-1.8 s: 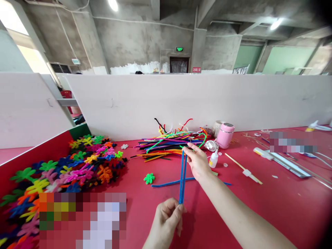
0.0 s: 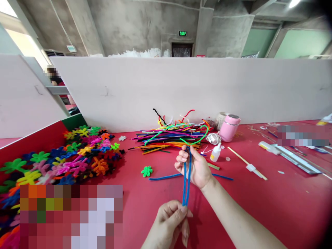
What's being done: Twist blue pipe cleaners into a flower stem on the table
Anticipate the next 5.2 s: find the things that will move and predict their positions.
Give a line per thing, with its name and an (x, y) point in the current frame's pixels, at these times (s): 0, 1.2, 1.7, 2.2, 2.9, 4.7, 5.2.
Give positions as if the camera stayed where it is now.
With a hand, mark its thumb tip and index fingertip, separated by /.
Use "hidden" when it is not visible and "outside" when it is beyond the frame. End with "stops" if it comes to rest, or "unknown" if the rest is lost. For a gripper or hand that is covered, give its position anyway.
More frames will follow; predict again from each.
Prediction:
blue pipe cleaner: (187, 178) (188, 183) (188, 183) (185, 179) (191, 181) (173, 241) (174, 245)
left hand: (187, 206)/(192, 216) (189, 208)/(193, 221) (189, 208)/(194, 222) (186, 207)/(188, 219) (187, 210)/(187, 226) (177, 197)/(182, 206) (178, 199)/(184, 209)
right hand: (189, 146)/(186, 148) (188, 148)/(190, 150) (188, 148)/(190, 150) (186, 146)/(183, 147) (198, 150)/(196, 154) unknown

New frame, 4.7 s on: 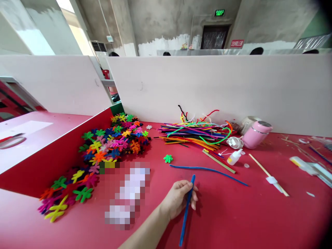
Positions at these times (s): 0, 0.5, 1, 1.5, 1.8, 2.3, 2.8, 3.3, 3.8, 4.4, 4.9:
blue pipe cleaner: (187, 210) (187, 213) (186, 206) (194, 206) (192, 210) (187, 211) (188, 213) (181, 212) (182, 221) hidden hidden
left hand: (193, 183)/(196, 191) (193, 185)/(197, 193) (194, 182)/(197, 189) (199, 188)/(203, 197) (200, 190)/(204, 199) (196, 190)/(201, 202) (200, 195)/(204, 208) (196, 197)/(200, 210) (196, 215)/(200, 225) (203, 245)/(192, 247) (205, 233)/(200, 245)

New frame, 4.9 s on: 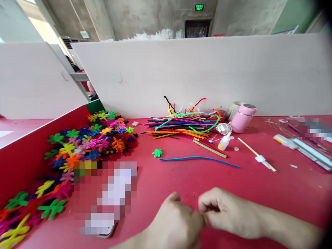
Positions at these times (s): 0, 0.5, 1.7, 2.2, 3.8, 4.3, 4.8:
blue pipe cleaner: hidden (206, 222) (175, 223) (183, 204) (194, 202) (192, 203) (191, 202)
left hand: (200, 227)/(194, 243) (205, 224)/(201, 247) (195, 182)/(198, 194) (192, 171)/(197, 181) unknown
right hand: (209, 223)/(212, 230) (211, 218)/(225, 231) (194, 176)/(202, 186) (190, 166)/(195, 175) (195, 167)/(193, 171) stops

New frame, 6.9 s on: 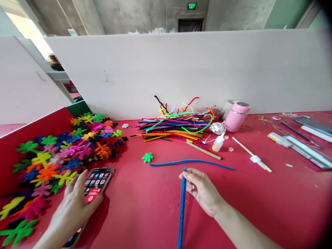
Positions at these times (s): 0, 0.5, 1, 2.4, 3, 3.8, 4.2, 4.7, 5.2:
blue pipe cleaner: (182, 209) (182, 207) (179, 202) (170, 187) (173, 188) (174, 182) (174, 178) (176, 190) (169, 188)
smartphone: (84, 203) (86, 191) stops
left hand: (99, 185)/(88, 169) (115, 190)/(107, 172) (186, 176)/(188, 187) (172, 174)/(175, 177) (176, 176)/(178, 187) (177, 177)/(176, 188) (178, 178)/(174, 192) (180, 180)/(178, 190) (173, 175)/(173, 180)
right hand: (185, 174)/(184, 179) (184, 173)/(183, 179) (185, 168)/(181, 174) (178, 185)/(178, 190) (178, 183)/(178, 174) (180, 184)/(178, 166) (179, 183)/(178, 167) (181, 178)/(181, 168) (181, 180)/(179, 168)

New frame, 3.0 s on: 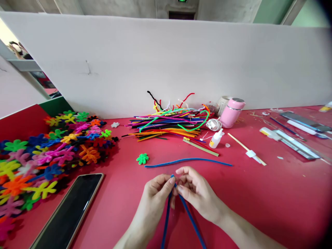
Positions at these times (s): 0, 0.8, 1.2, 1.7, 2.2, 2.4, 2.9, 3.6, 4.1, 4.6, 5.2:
blue pipe cleaner: (174, 192) (174, 185) (174, 181) (177, 194) (170, 192) (169, 194) (173, 193) (176, 189) (177, 187) (177, 185) (173, 189)
left hand: (177, 178)/(180, 191) (177, 179)/(177, 192) (179, 180)/(175, 197) (181, 183)/(179, 194) (173, 178)/(173, 183) (174, 179)/(174, 184) (175, 179)/(175, 187) (178, 179)/(176, 194) (176, 180)/(173, 196) (181, 181)/(176, 198) (172, 177)/(174, 191)
right hand: (179, 187)/(178, 176) (181, 186)/(177, 167) (180, 185)/(178, 168) (182, 181)/(181, 169) (182, 183)/(179, 170) (181, 187)/(179, 170) (182, 189)/(180, 172) (184, 183)/(182, 170) stops

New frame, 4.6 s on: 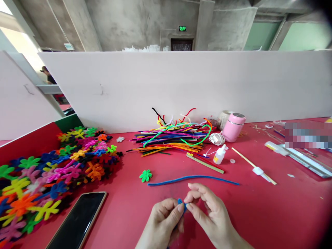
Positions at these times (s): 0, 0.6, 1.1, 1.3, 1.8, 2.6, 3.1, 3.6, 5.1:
blue pipe cleaner: (183, 207) (178, 212) (182, 207) (178, 201) (183, 204) (181, 208) (181, 204) (177, 210) (153, 245)
left hand: (186, 203)/(182, 223) (177, 198)/(180, 213) (184, 203)/(182, 218) (181, 198)/(178, 216) (184, 205)/(181, 220) (184, 202)/(181, 218) (184, 202)/(181, 219) (183, 204)/(183, 215) (208, 245)/outside
right hand: (191, 204)/(190, 189) (190, 204)/(189, 190) (191, 203)/(189, 189) (193, 199)/(189, 182) (190, 205)/(187, 184) (190, 207)/(188, 190) (194, 200)/(190, 182) (188, 207)/(179, 196) outside/(192, 229)

